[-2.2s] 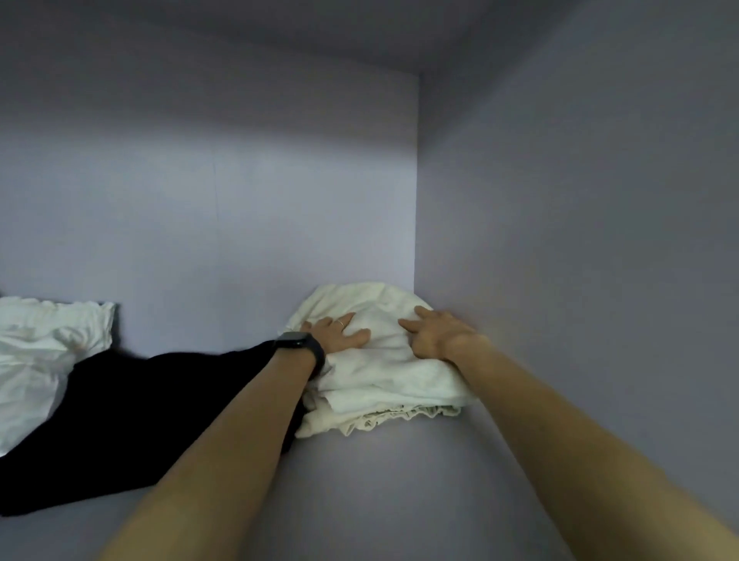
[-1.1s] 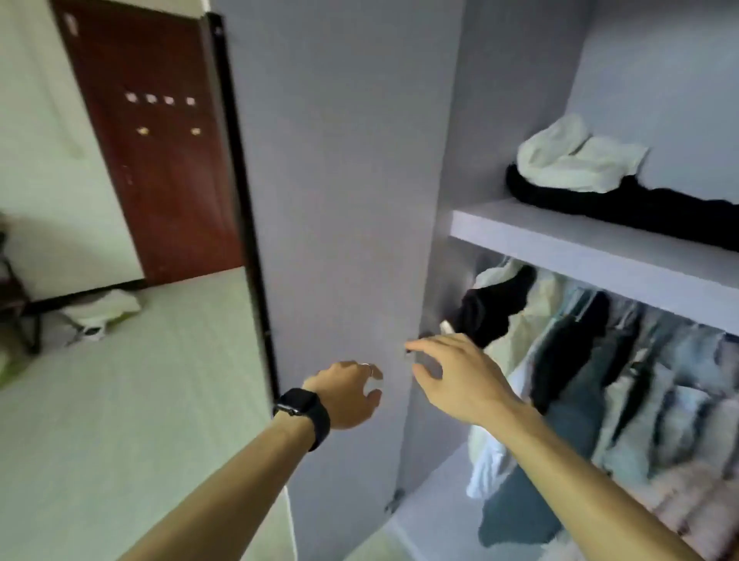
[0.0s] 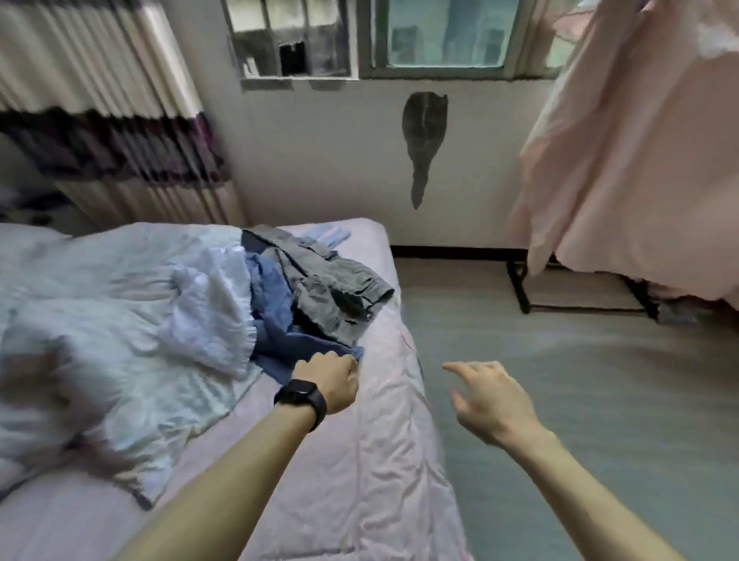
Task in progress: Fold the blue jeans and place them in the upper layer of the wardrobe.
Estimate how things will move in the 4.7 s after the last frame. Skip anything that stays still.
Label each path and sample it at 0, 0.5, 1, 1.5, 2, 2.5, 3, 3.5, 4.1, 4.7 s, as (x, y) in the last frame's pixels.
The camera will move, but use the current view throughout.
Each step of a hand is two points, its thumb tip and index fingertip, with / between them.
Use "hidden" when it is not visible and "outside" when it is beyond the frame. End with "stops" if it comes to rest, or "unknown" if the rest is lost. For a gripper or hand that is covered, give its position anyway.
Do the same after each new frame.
blue jeans: (277, 318) (277, 318) (276, 340) (299, 471) (259, 413) (263, 432) (263, 412) (275, 415) (250, 379) (349, 332)
white tiered skirt: (214, 307) (214, 307) (214, 307) (214, 307) (214, 307) (214, 307) (205, 373) (222, 389) stops
left hand: (355, 377)/(354, 368) (305, 382)/(293, 359) (307, 398)/(301, 405) outside (261, 407)/(241, 405) (285, 458)/(289, 451) (243, 385)/(237, 361) (281, 389)/(260, 376) (285, 292)/(281, 286) unknown
right hand: (452, 389)/(445, 364) (346, 365)/(352, 349) (341, 399)/(349, 404) outside (272, 420)/(284, 404) (316, 452)/(320, 456) (306, 401)/(312, 378) (316, 387)/(322, 371) (295, 322)/(293, 288) unknown

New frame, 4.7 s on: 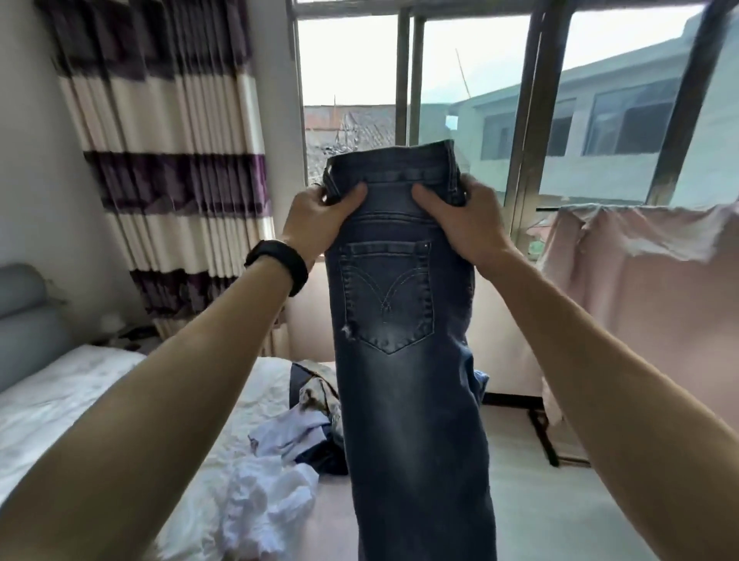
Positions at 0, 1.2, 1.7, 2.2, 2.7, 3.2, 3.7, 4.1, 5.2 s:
blue jeans: (410, 382) (412, 338) (381, 459) outside outside outside outside (395, 551) outside
left hand: (369, 187)/(362, 195) (383, 161)/(369, 172) (373, 374)/(373, 361) outside outside outside outside (378, 537)/(373, 533) (370, 530)/(359, 543)
right hand: (411, 185)/(426, 186) (406, 164)/(423, 177) (403, 381)/(407, 365) outside outside outside outside (426, 494)/(419, 527) (407, 531)/(430, 554)

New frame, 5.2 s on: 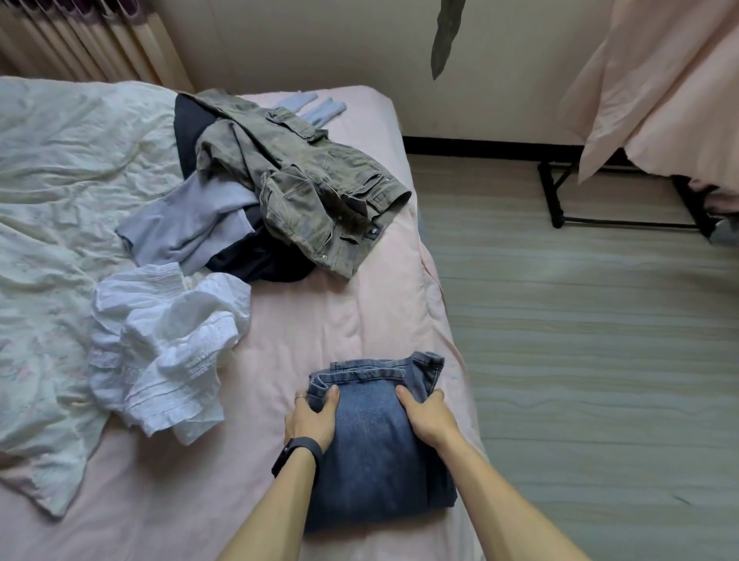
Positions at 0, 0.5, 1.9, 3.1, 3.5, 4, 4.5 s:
blue jeans: (375, 445) (379, 396) hidden hidden hidden hidden hidden
left hand: (336, 387)/(321, 400) (348, 321)/(335, 358) unknown
right hand: (397, 384)/(427, 395) (397, 342)/(407, 361) unknown

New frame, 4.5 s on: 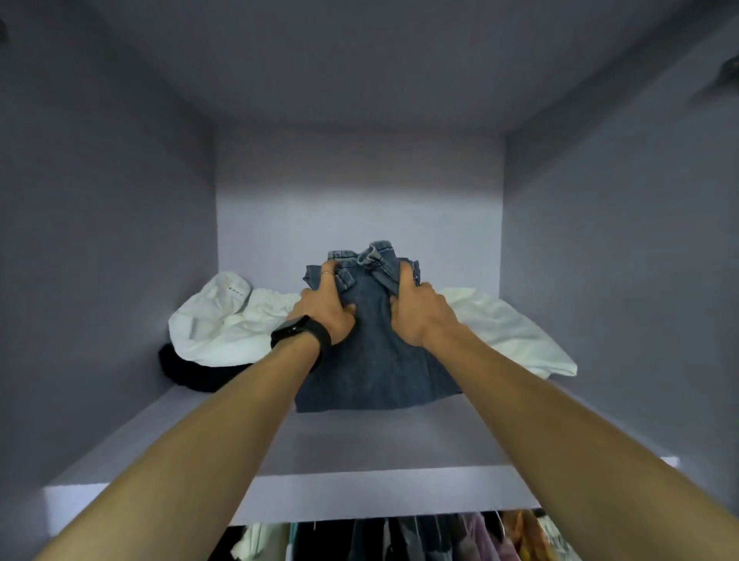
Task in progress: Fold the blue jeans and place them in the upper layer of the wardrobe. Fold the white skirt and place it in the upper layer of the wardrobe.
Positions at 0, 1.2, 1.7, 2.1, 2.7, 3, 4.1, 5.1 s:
left hand: (353, 303)/(336, 260) (357, 310)/(345, 296) (368, 329)/(355, 321) (373, 324)/(369, 319) outside unknown
right hand: (392, 300)/(401, 265) (369, 297)/(376, 287) (366, 326)/(374, 318) (375, 326)/(377, 321) outside unknown

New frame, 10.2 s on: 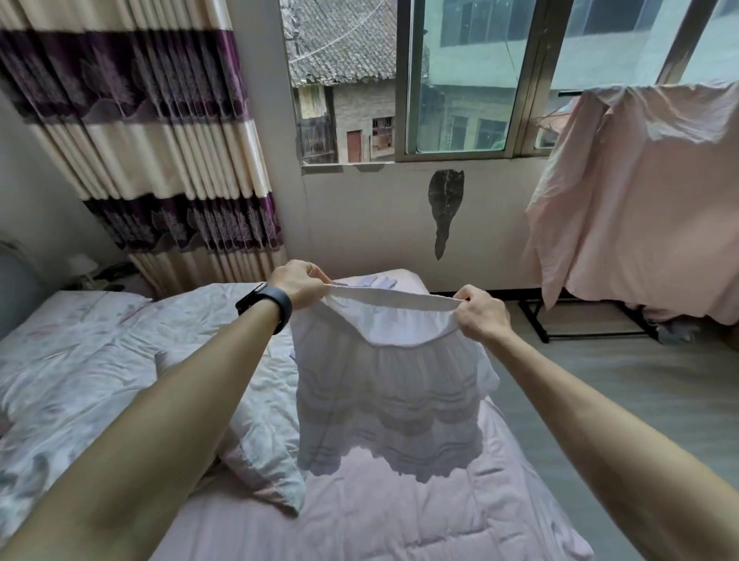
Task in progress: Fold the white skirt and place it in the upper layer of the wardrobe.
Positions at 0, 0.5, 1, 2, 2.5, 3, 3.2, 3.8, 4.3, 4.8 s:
white tiered skirt: (390, 382) (365, 424) outside (407, 478) (409, 474) (409, 474) (410, 473) (407, 471) (371, 484) (363, 480)
left hand: (321, 290)/(332, 289) (325, 373)/(325, 375) (365, 501)/(326, 512) (367, 421)/(362, 421) (391, 450)/(390, 429) (506, 507)/(475, 490) (523, 507)/(473, 492) (420, 492)/(415, 485) (320, 523)/(321, 507) (354, 496)/(353, 471)
right hand: (464, 310)/(454, 302) (468, 371)/(456, 378) (495, 477)/(508, 484) (441, 416)/(446, 419) (424, 441)/(424, 423) (451, 430)/(457, 422) (449, 431)/(454, 428) (428, 411)/(431, 411) (359, 429)/(363, 430) (358, 442)/(357, 426)

